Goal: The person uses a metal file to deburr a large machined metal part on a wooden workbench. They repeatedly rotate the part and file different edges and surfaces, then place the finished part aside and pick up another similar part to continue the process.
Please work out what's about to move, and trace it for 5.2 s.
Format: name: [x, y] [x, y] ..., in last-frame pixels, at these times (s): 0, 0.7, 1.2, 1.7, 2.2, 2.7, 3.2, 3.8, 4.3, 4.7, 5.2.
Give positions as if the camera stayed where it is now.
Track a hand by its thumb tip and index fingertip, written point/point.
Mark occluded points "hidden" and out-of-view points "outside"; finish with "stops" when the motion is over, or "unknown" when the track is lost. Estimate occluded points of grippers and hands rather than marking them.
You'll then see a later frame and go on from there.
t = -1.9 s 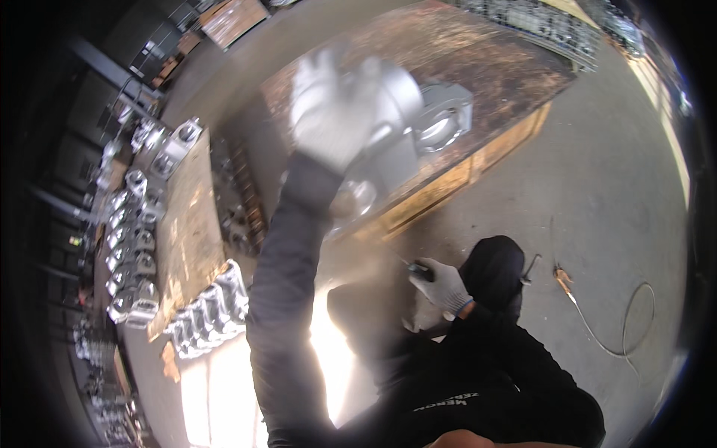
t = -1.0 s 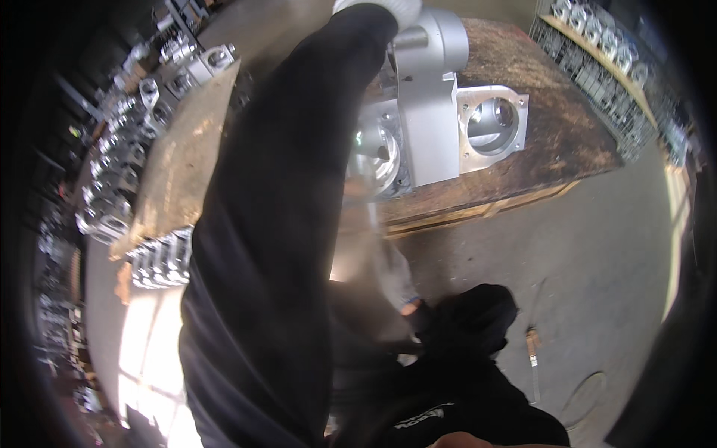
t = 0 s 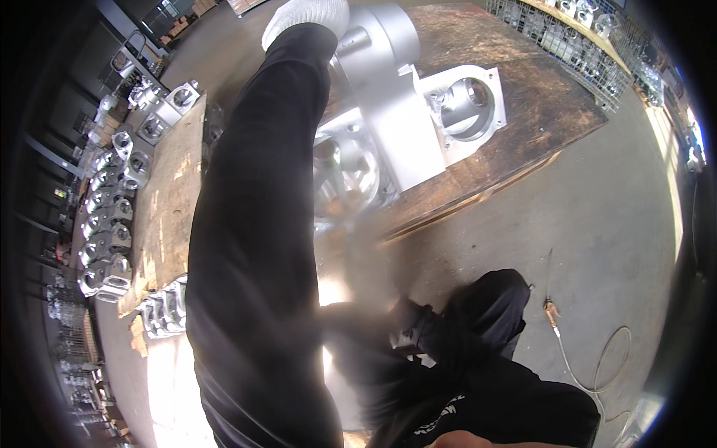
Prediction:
large silver machined metal part: [398, 118] [398, 125] [396, 127] [396, 123] [406, 126] [399, 165] [393, 142] [395, 127] [393, 132] [379, 137] [377, 144]
metal file with dark green handle: [345, 207] [345, 213] [338, 225] [388, 251] [575, 119] [543, 190] [516, 182] [528, 131] [557, 94] [385, 58] [320, 69]
left hand: [320, 18]/[313, 22] [310, 11]/[301, 19] [309, 11]/[299, 23] [318, 11]/[309, 23] [346, 2]/[340, 9] [290, 88]/[314, 71] [297, 68]/[313, 48] [331, 53]/[335, 46] [325, 55]/[328, 64] [340, 97]/[349, 95] [343, 94]/[355, 93]
right hand: [348, 245]/[345, 257] [357, 221]/[351, 238] [346, 242]/[339, 256] [406, 268]/[409, 280] [540, 126]/[535, 127] [489, 201]/[500, 200] [467, 199]/[481, 191] [486, 151]/[496, 145] [551, 131]/[554, 112] [438, 72]/[413, 54] [321, 28]/[346, 17]

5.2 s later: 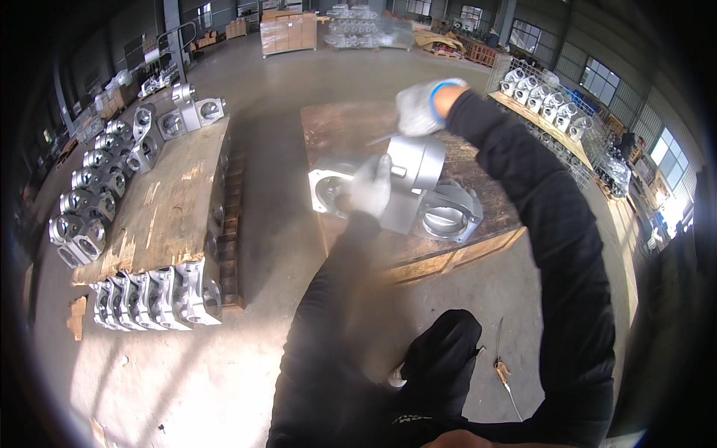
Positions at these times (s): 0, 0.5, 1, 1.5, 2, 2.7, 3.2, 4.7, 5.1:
large silver machined metal part: [403, 193] [403, 196] [404, 187] [421, 195] [378, 243] [341, 262] [340, 259] hidden hidden
metal file with dark green handle: [387, 137] [438, 153] [486, 172] [479, 227] [478, 250] [450, 295] [453, 284] [462, 297] [471, 301]
left hand: [384, 157]/[386, 159] [301, 137]/[305, 132] [384, 101]/[373, 119] [374, 120]/[358, 133] [315, 281]/[308, 272] [266, 298]/[270, 281] [298, 302]/[273, 286] unknown
right hand: [399, 114]/[410, 111] [397, 154]/[401, 148] [509, 209]/[507, 184] [482, 242]/[480, 235] [484, 281]/[480, 266] [453, 327]/[458, 304] [456, 325]/[461, 301] [480, 328]/[477, 307] [492, 327]/[485, 309]

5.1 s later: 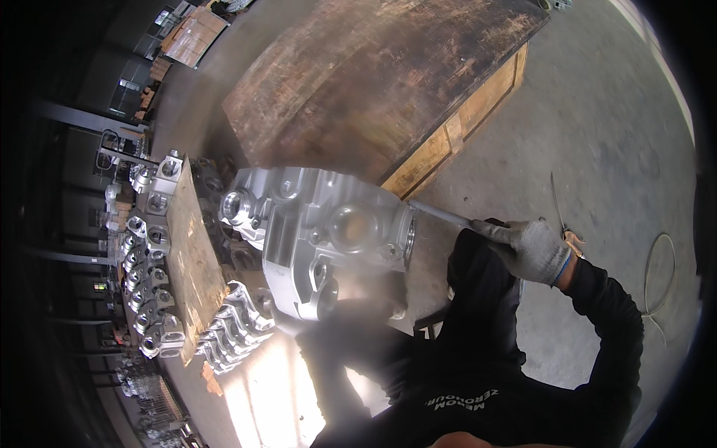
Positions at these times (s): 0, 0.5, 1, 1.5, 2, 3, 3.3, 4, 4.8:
metal file with dark green handle: [454, 220] [447, 216] [435, 211] [439, 213] [428, 214] [423, 223] [422, 224] [452, 177] [225, 186]
right hand: [498, 244]/[476, 224] [493, 242]/[473, 223] [489, 242]/[472, 226] [482, 242]/[465, 221] [461, 254]/[451, 232] [426, 238]/[423, 212] [426, 248]/[426, 228] [453, 232]/[450, 220] [221, 180]/[222, 169]

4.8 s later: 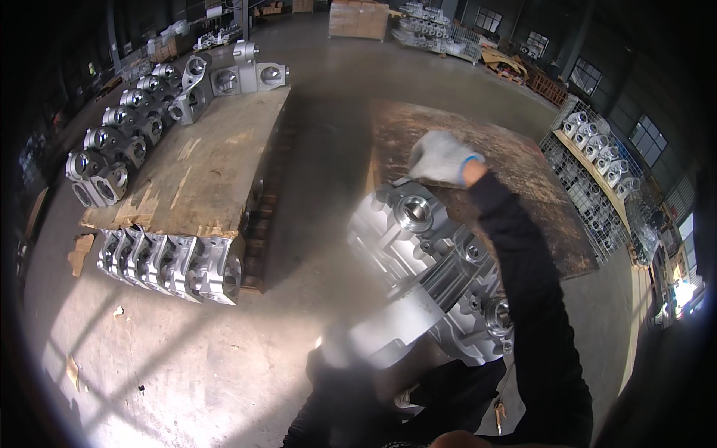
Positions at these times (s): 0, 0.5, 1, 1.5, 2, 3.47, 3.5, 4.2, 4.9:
large silver machined metal part: [431, 274] [430, 278] [425, 285] [429, 280] [441, 279] [454, 287] [455, 285] [446, 299] [435, 294]
metal file with dark green handle: [401, 180] [396, 184] [384, 202] [393, 191] [400, 179] [371, 202] [370, 203] [348, 236] [411, 188]
left hand: [342, 315]/[351, 331] [352, 319]/[352, 341] [358, 320]/[354, 341] [365, 319]/[361, 339] [400, 315]/[402, 319] [441, 284]/[430, 291] [441, 284]/[431, 291] [408, 310]/[404, 304] [368, 349]/[358, 345]
right hand: [412, 175]/[415, 168] [408, 185]/[409, 182] [403, 199]/[401, 197] [411, 194]/[410, 190] [418, 176]/[416, 171] [396, 207]/[393, 205] [396, 208]/[394, 206] [371, 229]/[366, 228] [420, 180]/[422, 179]

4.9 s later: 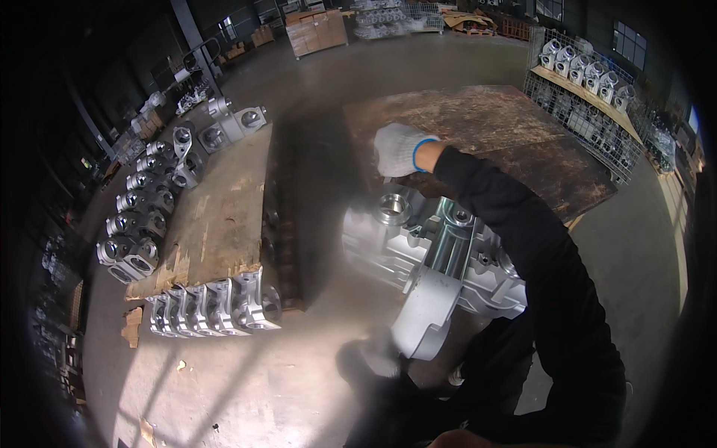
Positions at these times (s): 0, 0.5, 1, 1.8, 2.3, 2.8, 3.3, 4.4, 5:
large silver machined metal part: [437, 267] [433, 268] [433, 273] [428, 267] [437, 269] [441, 266] [440, 269] [445, 268] [424, 260]
metal file with dark green handle: [379, 179] [387, 188] [396, 198] [413, 207] [427, 205] [444, 192] [458, 209] [494, 225] [501, 227]
left hand: [387, 332]/[378, 330] [383, 337]/[379, 336] [392, 327]/[385, 327] [393, 340]/[387, 334] [404, 330]/[395, 330] [395, 337]/[391, 337] [388, 334]/[392, 334] [423, 329]/[384, 325] [363, 322]/[357, 328]
right hand: [383, 170]/[387, 168] [389, 176]/[391, 171] [408, 185]/[406, 180] [426, 188]/[424, 187] [440, 196]/[439, 196] [445, 183]/[447, 180] [469, 198]/[469, 192] [509, 220]/[503, 214] [519, 225]/[512, 221]

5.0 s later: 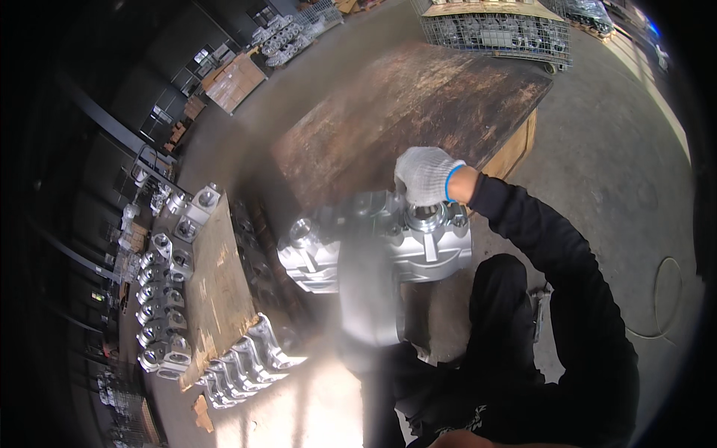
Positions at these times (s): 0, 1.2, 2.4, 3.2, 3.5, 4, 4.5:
large silver machined metal part: [370, 255] [362, 262] [368, 191] [381, 169] [381, 169] [403, 226] [377, 193]
metal file with dark green handle: [400, 202] [441, 194] [489, 157] [479, 109] [477, 106] [521, 147] [452, 101]
left hand: [337, 330]/[341, 336] [347, 317]/[326, 328] [300, 161]/[297, 160] [308, 232]/[309, 225] [308, 229]/[313, 224] [319, 299]/[322, 290] [278, 236]/[302, 252]
right hand: [415, 191]/[410, 189] [449, 194]/[447, 194] [468, 191]/[471, 189] [463, 133]/[463, 141] [460, 131]/[467, 131] [500, 171]/[500, 184] [445, 132]/[457, 132]

